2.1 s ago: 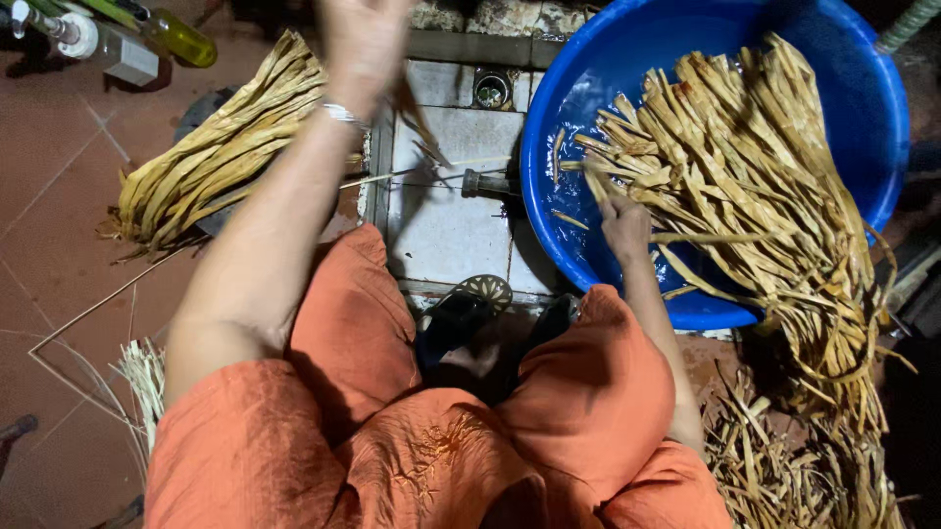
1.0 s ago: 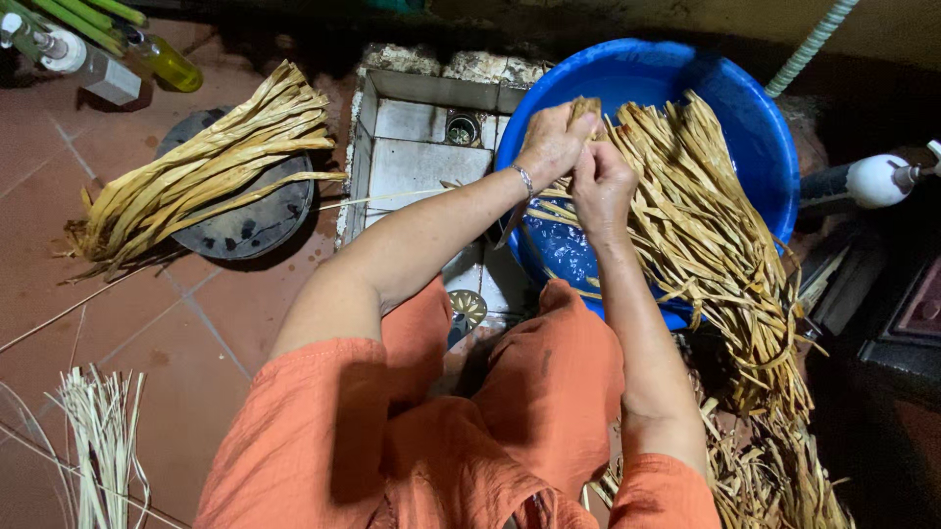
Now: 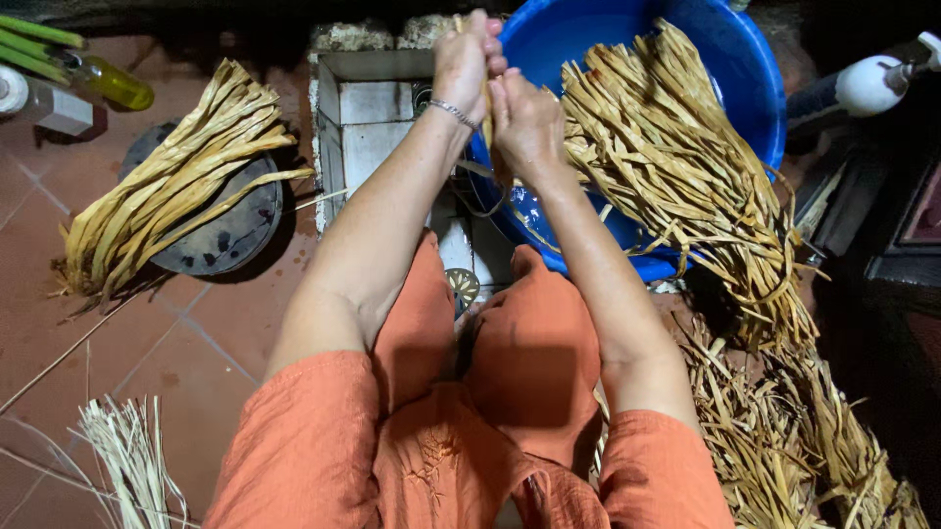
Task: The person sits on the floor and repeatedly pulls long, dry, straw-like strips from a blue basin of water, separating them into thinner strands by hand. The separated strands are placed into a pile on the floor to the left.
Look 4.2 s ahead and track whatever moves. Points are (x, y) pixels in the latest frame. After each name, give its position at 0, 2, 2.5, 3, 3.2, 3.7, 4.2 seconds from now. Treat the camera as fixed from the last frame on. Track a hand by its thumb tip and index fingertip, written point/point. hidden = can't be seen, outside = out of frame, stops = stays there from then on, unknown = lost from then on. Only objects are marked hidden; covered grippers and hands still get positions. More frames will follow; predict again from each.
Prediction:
bunch of long tan fibre strips: (487, 103) (329, 135) (388, 129) (450, 124) (480, 122) (503, 107) (467, 128)
right hand: (492, 83)/(504, 95) (599, 239)/(608, 244) (521, 237)/(515, 224) (537, 212)/(532, 200) (538, 156)/(531, 150) (514, 121)/(509, 137) (475, 122)/(486, 133)

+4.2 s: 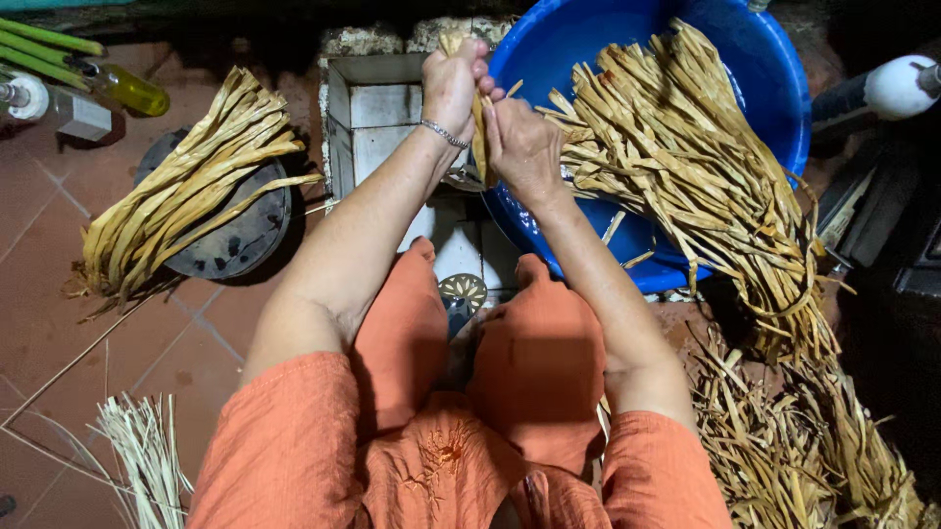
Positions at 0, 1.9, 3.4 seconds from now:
bunch of long tan fibre strips: (479, 118) (336, 90) (504, 80)
left hand: (466, 33)/(476, 43) outside/(260, 16) (509, 7)/(525, 24)
right hand: (488, 111)/(500, 123) (583, 178)/(607, 190) (520, 76)/(525, 89)

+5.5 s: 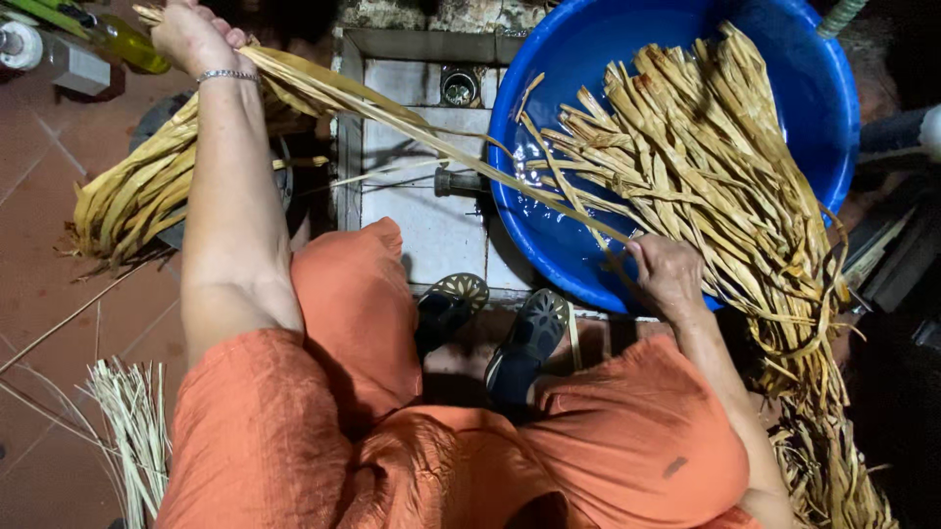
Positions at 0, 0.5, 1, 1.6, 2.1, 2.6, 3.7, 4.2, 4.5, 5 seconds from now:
bunch of long tan fibre strips: (353, 97) (352, 81) (351, 64) (529, 99) (600, 31) (550, 62) (440, 70) (426, 72) (415, 71) (371, 99)
right hand: (627, 241)/(634, 245) (557, 220)/(558, 194) (588, 192)/(580, 184) (604, 143)/(606, 123) (617, 49)/(603, 51) (559, 25)/(574, 34) (520, 163)/(548, 173) (559, 198)/(585, 208) (578, 216)/(605, 226) (638, 267)/(663, 280)

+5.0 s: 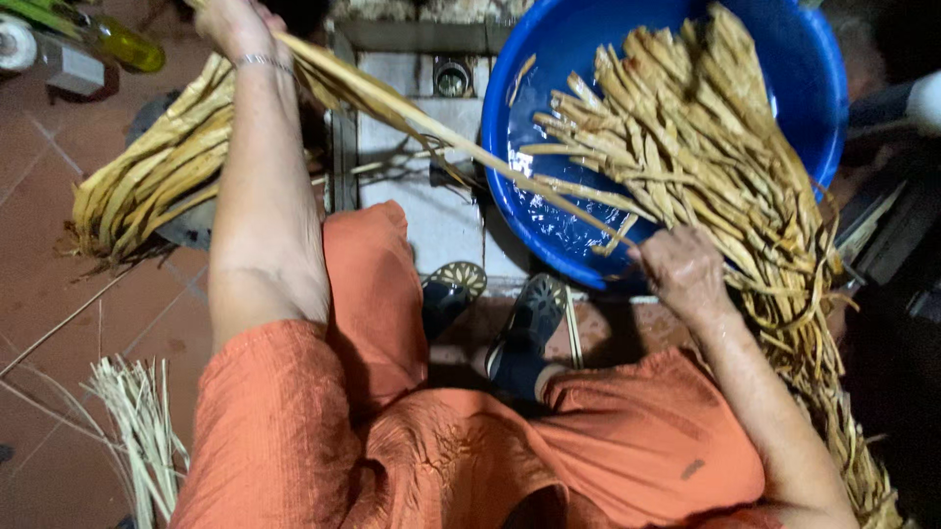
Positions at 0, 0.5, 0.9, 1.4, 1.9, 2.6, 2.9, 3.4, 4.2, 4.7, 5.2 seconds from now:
bunch of long tan fibre strips: (360, 91) (333, 91) (391, 101) (539, 86) (518, 79) (457, 92) (417, 89) (375, 93) (353, 98) (377, 101) (517, 61)
right hand: (633, 252)/(658, 264) (618, 223)/(634, 218) (596, 163)/(605, 164) (575, 72)/(592, 47) (549, 49)/(538, 61) (484, 105)/(500, 116) (507, 145)/(525, 157) (576, 188)/(590, 198) (554, 198)/(561, 193) (546, 192)/(548, 185) (587, 66)/(597, 37)

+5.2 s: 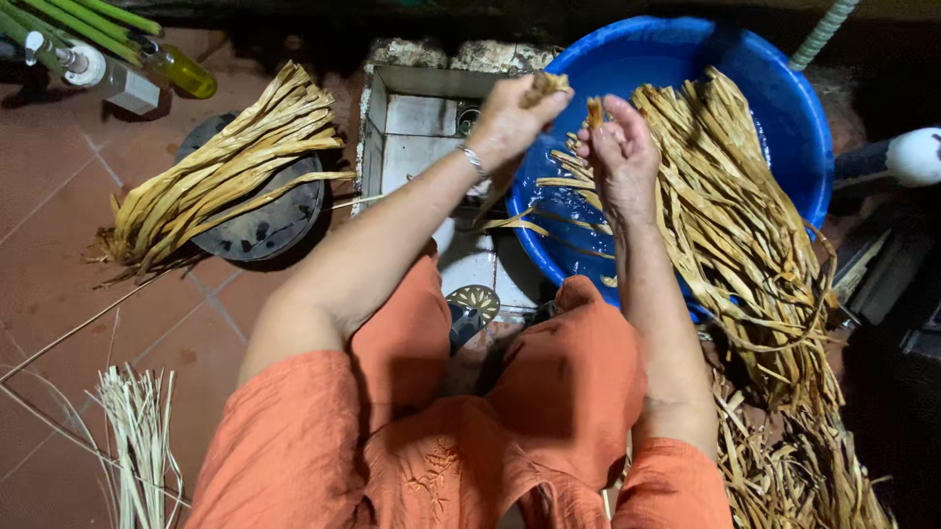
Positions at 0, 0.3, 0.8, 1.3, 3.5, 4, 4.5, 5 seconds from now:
bunch of long tan fibre strips: (532, 118) (562, 151) (536, 149) (500, 145) (375, 136) (557, 153) (568, 157) (524, 156)
left hand: (567, 97)/(566, 97) (600, 99)/(607, 106) (546, 56)/(550, 76) (479, 43)/(486, 59) (252, 5)/(257, 17) (596, 129)/(590, 120) (599, 103)/(600, 103) (519, 58)/(525, 77)
right hand: (596, 125)/(604, 102) (603, 109)/(626, 95) (552, 130)/(562, 140) (522, 159)/(538, 171) (561, 237)/(564, 241) (601, 146)/(597, 151) (594, 131)/(593, 135) (549, 168)/(559, 178)

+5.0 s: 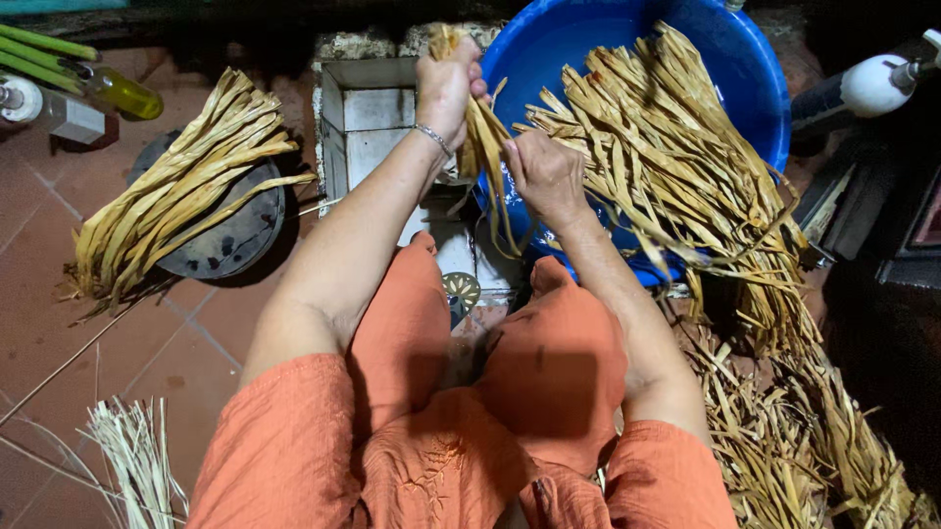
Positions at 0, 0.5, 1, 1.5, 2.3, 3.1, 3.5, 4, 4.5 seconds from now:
bunch of long tan fibre strips: (482, 132) (437, 123) (368, 121) (512, 85) (543, 116) (549, 250) (536, 168) (538, 76) (494, 85)
left hand: (464, 32)/(472, 50) (382, 8)/(387, 20) (247, 13)/(249, 25) outside/(512, 2) outside (550, 255)/(550, 243) (564, 84)/(562, 104) outside outside
right hand: (508, 141)/(520, 150) (532, 178)/(544, 182) (591, 231)/(604, 234) (522, 180)/(572, 47) (605, 180)/(613, 167) (584, 293)/(580, 289) (567, 240)/(600, 189) (532, 137)/(534, 95) (562, 146)/(568, 115)

